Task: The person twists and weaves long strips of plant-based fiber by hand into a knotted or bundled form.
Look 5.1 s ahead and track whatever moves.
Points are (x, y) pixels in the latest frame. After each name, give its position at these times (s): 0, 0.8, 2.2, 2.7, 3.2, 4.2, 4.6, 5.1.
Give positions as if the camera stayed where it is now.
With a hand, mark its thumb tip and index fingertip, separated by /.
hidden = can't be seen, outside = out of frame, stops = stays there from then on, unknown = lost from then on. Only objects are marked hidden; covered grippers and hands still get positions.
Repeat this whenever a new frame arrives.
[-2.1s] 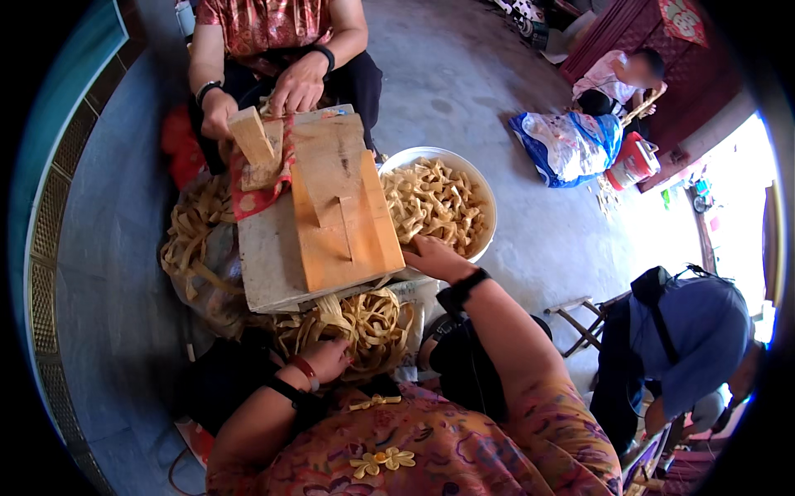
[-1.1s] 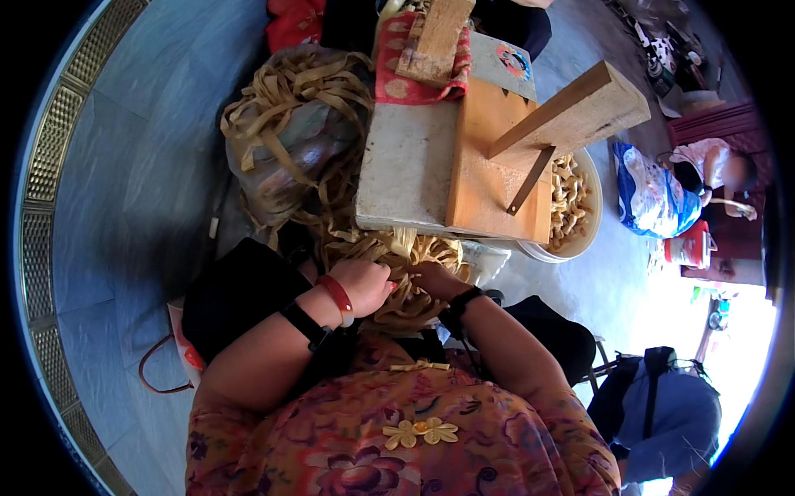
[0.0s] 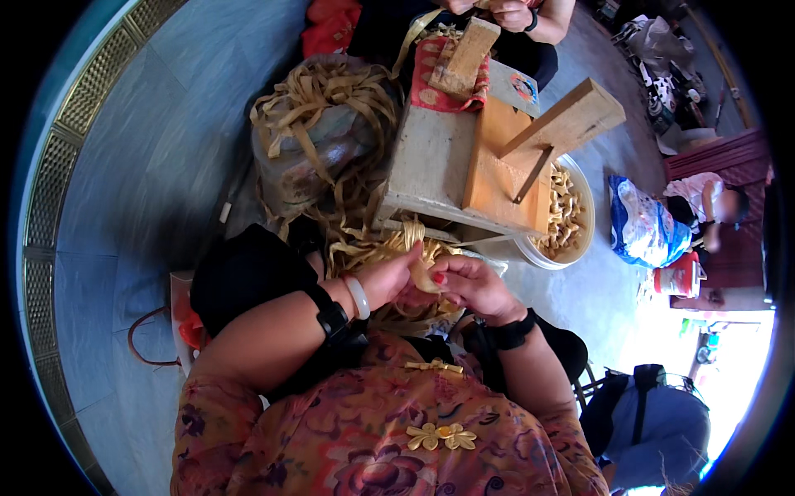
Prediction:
long tan fiber strip: (422, 275) (461, 265) (448, 290) (445, 301) (453, 295) (446, 280) (446, 284) (476, 275)
left hand: (420, 243)/(445, 274) (439, 331)/(445, 321) (436, 303)/(430, 305) (437, 305)/(445, 299) (442, 297)/(455, 283) (439, 280)/(447, 278) (434, 258)/(434, 260) (459, 267)/(455, 267)
right hand: (436, 277)/(428, 282) (450, 289)/(433, 282) (481, 299)/(480, 287) (445, 311)/(447, 304) (459, 289)/(454, 281) (452, 292)/(452, 299) (462, 304)/(464, 305) (501, 290)/(506, 284)

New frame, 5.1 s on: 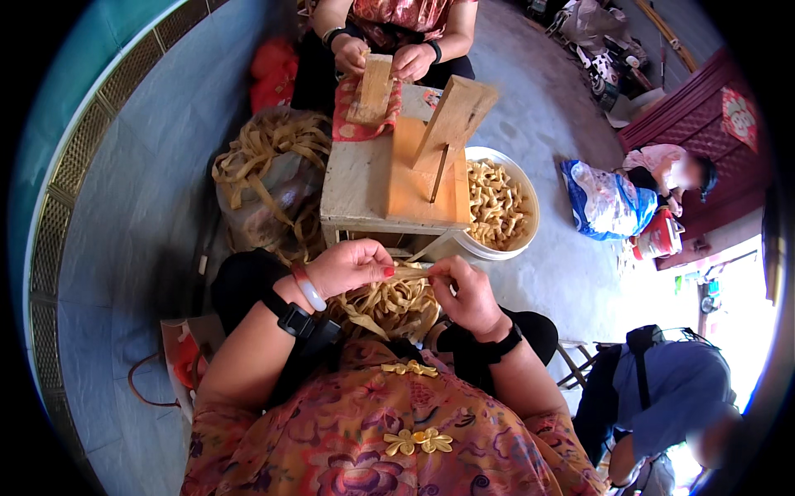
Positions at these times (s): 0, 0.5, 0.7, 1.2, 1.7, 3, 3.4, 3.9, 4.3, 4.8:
long tan fiber strip: (409, 272) (428, 184) (409, 186) (420, 265) (417, 262) (405, 271) (400, 281) (415, 278) (430, 184) (421, 273)
left hand: (392, 267)/(390, 269) (415, 180)/(407, 183) (400, 184)/(393, 187) (420, 275)/(418, 276) (402, 275)/(417, 260) (400, 274)/(404, 275) (389, 259)/(391, 262) (405, 264)/(404, 271) (415, 174)/(408, 182) (413, 265)/(416, 276)
right hand: (436, 281)/(437, 274) (453, 191)/(455, 188) (454, 195)/(457, 192) (427, 285)/(420, 269) (407, 304)/(405, 288) (408, 288)/(410, 287) (416, 301)/(423, 303) (436, 288)/(438, 282) (454, 194)/(453, 187) (439, 276)/(435, 264)

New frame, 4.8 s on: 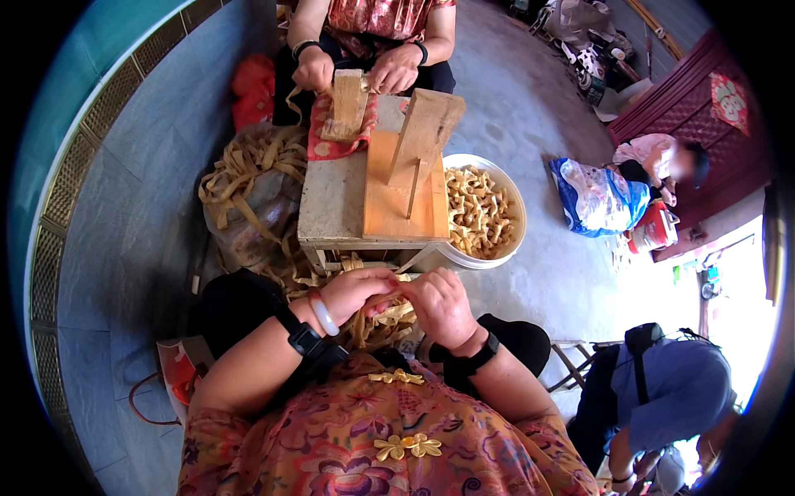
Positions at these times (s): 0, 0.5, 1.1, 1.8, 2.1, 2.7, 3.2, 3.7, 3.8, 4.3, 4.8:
long tan fiber strip: (400, 290) (383, 308) (391, 307) (372, 294) (376, 299) (377, 308) (392, 296) (387, 206) (385, 225) (390, 301) (381, 319)
left hand: (391, 282)/(395, 293) (382, 321)/(383, 318) (382, 311)/(386, 299) (371, 304)/(378, 292) (371, 306)/(378, 297) (352, 275)/(356, 276) (382, 280)/(381, 285) (381, 195)/(370, 203) (378, 216)/(369, 225) (374, 300)/(374, 311) (376, 325)/(385, 316)
right hand: (418, 292)/(412, 281) (388, 320)/(386, 315) (390, 304)/(384, 298) (381, 311)/(382, 301) (383, 310)/(384, 309) (409, 310)/(410, 316) (412, 303)/(414, 299) (446, 211)/(448, 207) (474, 222)/(475, 208) (419, 301)/(411, 289) (392, 325)/(391, 319)

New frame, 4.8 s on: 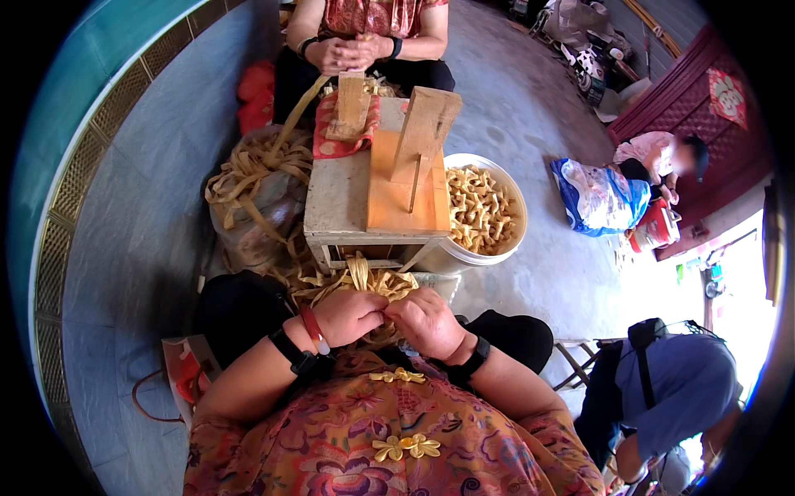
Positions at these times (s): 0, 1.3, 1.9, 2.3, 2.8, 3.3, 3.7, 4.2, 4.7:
long tan fiber strip: (386, 310) (386, 289) (384, 309) (376, 307) (410, 220) (408, 249) (394, 293) (399, 297) (402, 309)
left hand: (381, 316)/(391, 308) (378, 289)/(385, 289) (372, 281)/(375, 282) (368, 274)/(370, 277) (391, 217)/(383, 222) (400, 247)/(391, 248) (376, 302)/(376, 308) (382, 305)/(397, 292) (391, 315)/(400, 299)
right hand: (398, 315)/(396, 309) (389, 303)/(395, 303) (404, 325)/(408, 335) (402, 322)/(404, 317) (438, 228)/(438, 222) (451, 243)/(448, 221) (429, 285)/(424, 276) (400, 326)/(397, 318) (402, 299)/(397, 292)

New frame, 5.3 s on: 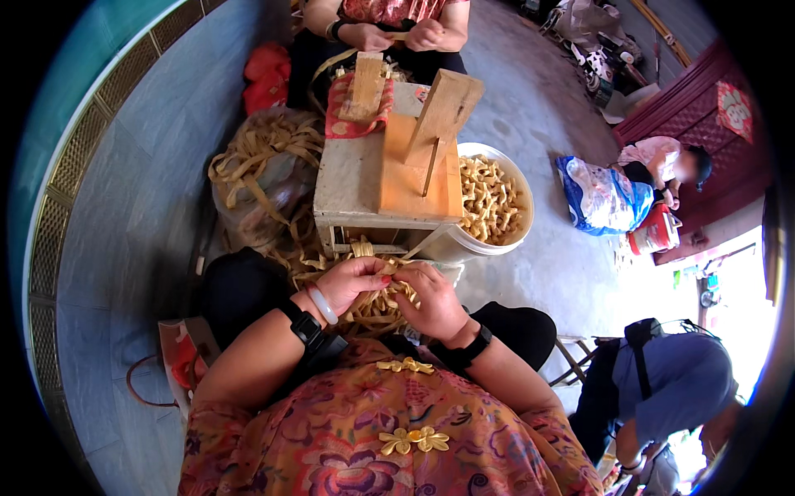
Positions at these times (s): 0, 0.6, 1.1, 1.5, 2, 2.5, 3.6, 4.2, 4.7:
long tan fiber strip: (391, 275) (396, 285) (406, 259) (418, 177) (405, 271) (399, 272) (386, 276) (389, 288) (388, 297)
left hand: (387, 278)/(394, 275) (385, 273)/(387, 270) (388, 243)/(384, 251) (398, 168)/(389, 175) (399, 276)/(400, 280) (381, 291)/(395, 273) (383, 281)/(387, 276) (380, 272)/(382, 277) (385, 278)/(392, 274)
right hand: (401, 286)/(400, 277) (408, 299)/(414, 298) (441, 268)/(443, 264) (450, 183)/(452, 179) (417, 285)/(412, 272) (399, 309)/(398, 300) (399, 292)/(398, 276) (397, 302)/(401, 309) (412, 311)/(415, 304)

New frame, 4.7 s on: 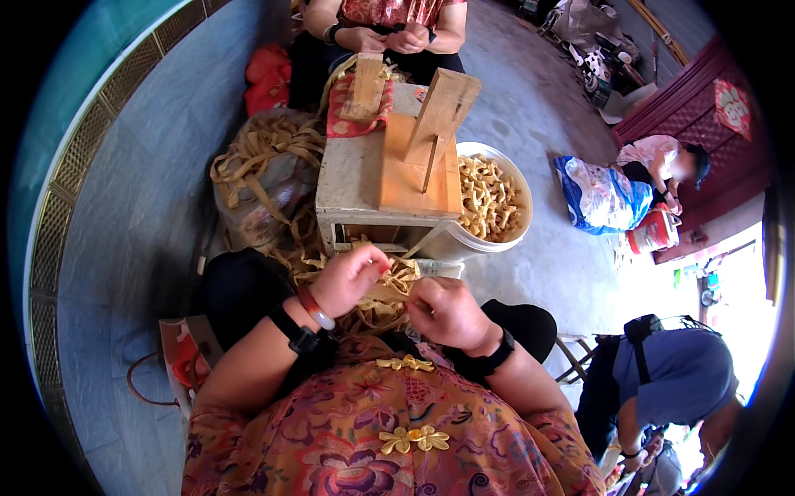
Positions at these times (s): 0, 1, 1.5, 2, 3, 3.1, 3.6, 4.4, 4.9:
long tan fiber strip: (389, 293) (362, 216) (401, 291) (394, 289) (399, 295) (400, 296) (447, 327) (407, 265) (406, 290)
short knotted tan fiber piece: hidden (456, 231) (418, 294) hidden hidden hidden hidden hidden hidden
left hand: (385, 274)/(392, 270) (390, 229)/(390, 229) (403, 291)/(405, 296) (407, 299)/(404, 303) (398, 300)/(397, 300) (399, 301)/(397, 299) (332, 361)/(381, 307) (392, 277)/(407, 259) (401, 295)/(406, 277)
right hand: (412, 306)/(415, 298) (458, 233)/(455, 224) (412, 308)/(412, 293) (454, 285)/(457, 276) (406, 306)/(407, 290) (409, 302)/(411, 292) (518, 289)/(527, 275) (409, 292)/(408, 284) (410, 278)/(405, 277)

